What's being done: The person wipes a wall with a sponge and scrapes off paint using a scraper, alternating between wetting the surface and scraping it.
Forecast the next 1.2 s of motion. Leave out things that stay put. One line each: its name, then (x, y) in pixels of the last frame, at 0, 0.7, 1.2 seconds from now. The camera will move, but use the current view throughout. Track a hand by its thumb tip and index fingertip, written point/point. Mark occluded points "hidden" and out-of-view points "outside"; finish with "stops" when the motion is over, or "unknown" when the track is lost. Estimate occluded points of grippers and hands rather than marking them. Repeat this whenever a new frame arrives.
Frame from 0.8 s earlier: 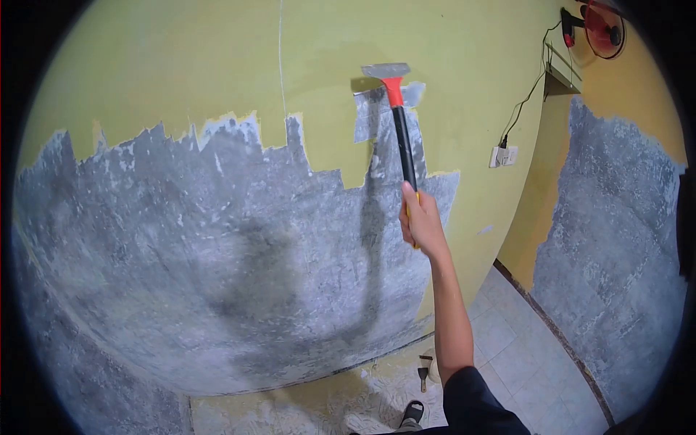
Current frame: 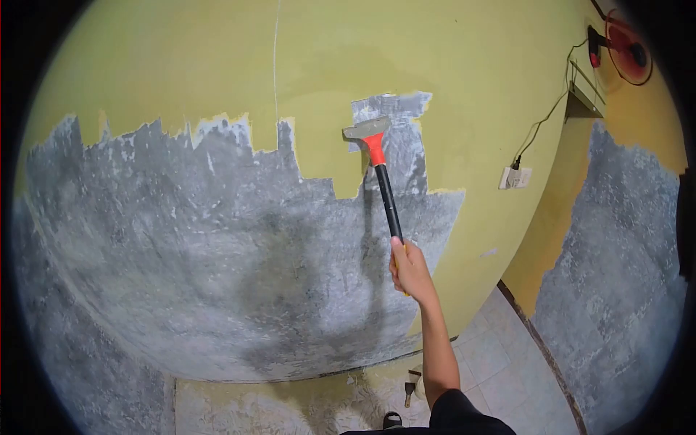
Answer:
long-handled paint scraper with red neck: (386, 191) (379, 211) (387, 248)
yellow sponge: hidden (305, 406) (351, 329)
left hand: (292, 419)/(295, 424) (295, 399)/(300, 398) (332, 325)/(346, 319)
right hand: (395, 235)/(395, 258) (386, 261)/(383, 276) (392, 301)/(393, 308)

